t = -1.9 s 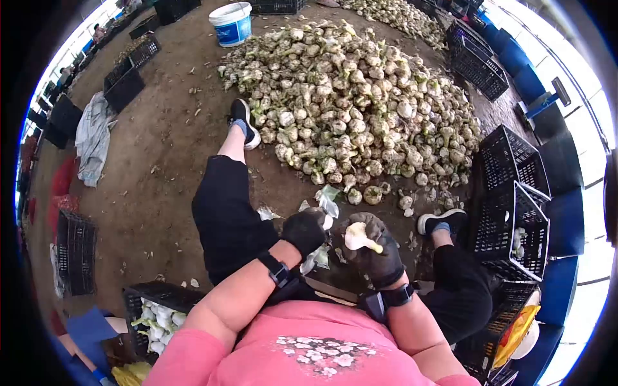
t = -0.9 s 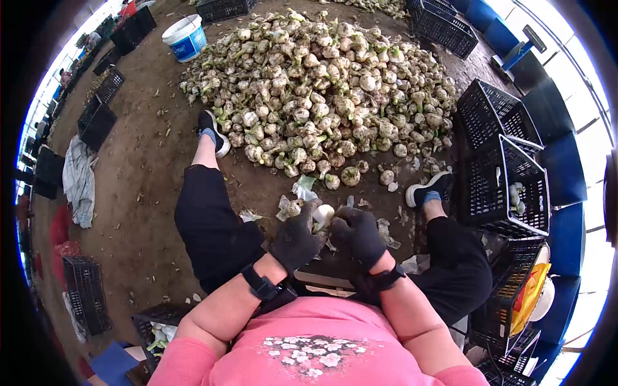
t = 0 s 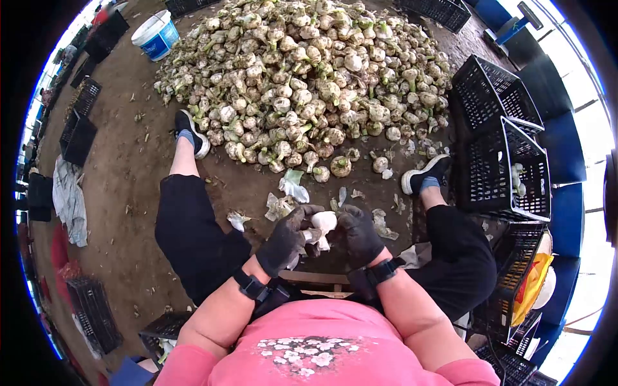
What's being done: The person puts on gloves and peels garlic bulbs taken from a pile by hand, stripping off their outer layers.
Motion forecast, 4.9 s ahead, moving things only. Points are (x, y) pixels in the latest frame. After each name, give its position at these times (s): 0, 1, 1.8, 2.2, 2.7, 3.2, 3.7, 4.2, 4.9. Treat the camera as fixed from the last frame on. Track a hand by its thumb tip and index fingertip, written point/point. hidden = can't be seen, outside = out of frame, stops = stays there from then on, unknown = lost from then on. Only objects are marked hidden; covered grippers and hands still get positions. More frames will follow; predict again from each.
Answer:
garlic bulb: (324, 221) (509, 109) hidden hidden hidden hidden hidden hidden hidden
garlic bulb: (340, 166) (340, 166) (328, 205) (328, 221) (328, 222) (330, 223) (335, 210) (311, 206) (303, 206)
small peeling knife: (307, 235) hidden (307, 214) (306, 219) (305, 225) (299, 224) (312, 228) hidden hidden
left hand: (317, 229)/(320, 210) (333, 250)/(342, 236) (318, 207)/(320, 187) (317, 214)/(318, 205) (312, 217)/(316, 201) (305, 221)/(320, 206) (317, 223)/(318, 201) (318, 231)/(302, 192) (309, 227)/(290, 193)
right hand: (332, 216)/(329, 220) (489, 129)/(484, 122) (337, 190)/(338, 174) (318, 236)/(331, 196) (318, 234)/(327, 198) (335, 209)/(317, 212) (344, 213)/(336, 197) (308, 224)/(320, 203) (307, 222)/(323, 222)

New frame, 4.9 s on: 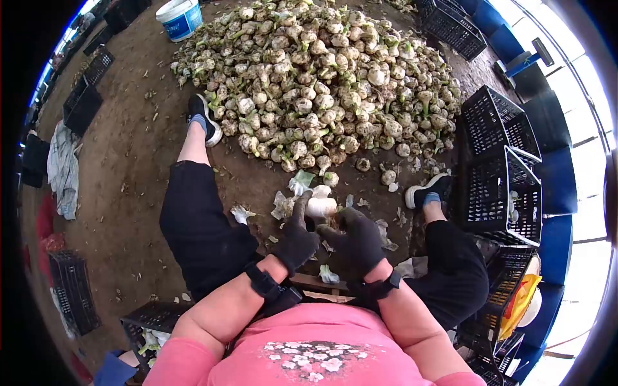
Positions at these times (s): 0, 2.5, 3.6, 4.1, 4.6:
garlic bulb: (321, 207) (526, 204) hidden hidden hidden
garlic bulb: (388, 178) (388, 178) (336, 222) (342, 232) (351, 221)
small peeling knife: hidden hidden (319, 227) (322, 240) hidden
left hand: (323, 228)/(309, 191) (336, 229)/(339, 216) (322, 222)/(327, 201) (325, 243)/(346, 216) (321, 225)/(319, 200)
right hand: (329, 221)/(342, 223) (444, 175)/(444, 168) (334, 232)/(344, 212) (337, 233)/(330, 225) (360, 220)/(354, 209)

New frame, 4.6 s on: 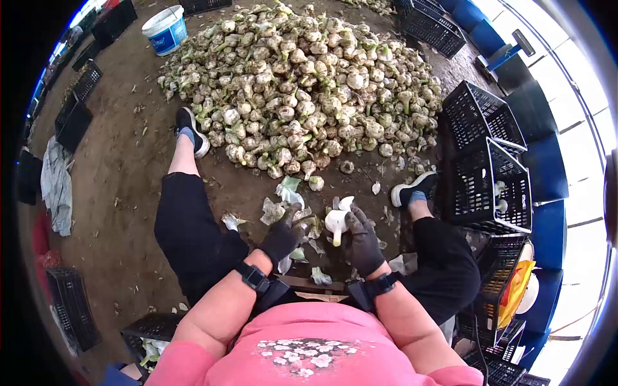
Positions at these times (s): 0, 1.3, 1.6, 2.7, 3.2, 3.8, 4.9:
garlic bulb: (337, 221) (497, 187) hidden hidden hidden hidden hidden
garlic bulb: (316, 182) (316, 182) (316, 182) (307, 221) (315, 227) (321, 226) (313, 219)
left hand: (307, 226)/(304, 203) (317, 250)/(321, 236) (313, 254)/(313, 242) (300, 212)/(300, 206) (305, 219)/(312, 212) (312, 230)/(325, 209) (308, 230)/(314, 202)
right hand: (344, 218)/(338, 208) (469, 193)/(461, 180) (319, 184)/(322, 163) (307, 216)/(294, 184) (312, 234)/(309, 202) (314, 236)/(319, 216) (332, 210)/(334, 208)

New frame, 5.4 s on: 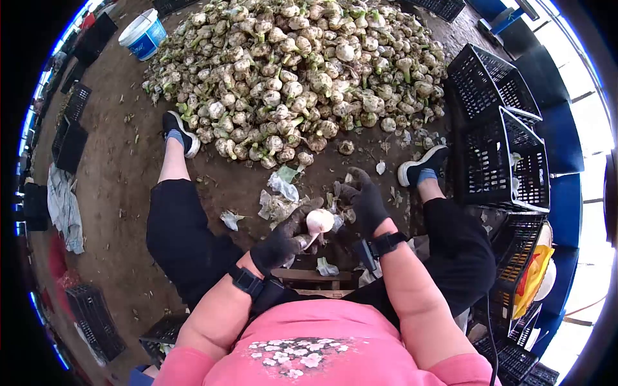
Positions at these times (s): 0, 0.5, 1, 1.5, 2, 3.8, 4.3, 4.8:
garlic bulb: (320, 221) (318, 209) (338, 230) (412, 159) hidden hidden hidden hidden
garlic bulb: hidden hidden hidden hidden (371, 99) (317, 216) (316, 215) (318, 229)
small peeling knife: (300, 242) (306, 245) (313, 248) (314, 226) (296, 217) hidden hidden hidden
left hand: (312, 234)/(320, 201) (311, 229)/(318, 192) (325, 248)/(336, 203) (322, 219)/(328, 203) (304, 208)/(309, 202) (303, 234)/(312, 192) (313, 225)/(302, 195) (297, 219)/(289, 206)
right hand: (345, 183)/(347, 180) (339, 199)/(339, 192) (346, 180)/(349, 172) (412, 153)/(407, 150) (360, 108)/(365, 90) (312, 232)/(306, 215) (306, 237)/(303, 221) (313, 221)/(303, 214)

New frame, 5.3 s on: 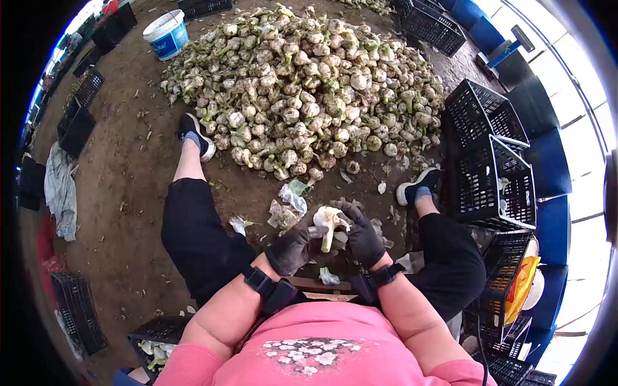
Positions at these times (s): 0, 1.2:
left hand: (327, 229)/(336, 209) (325, 243)/(333, 204)
right hand: (336, 226)/(330, 210) (348, 205)/(336, 206)

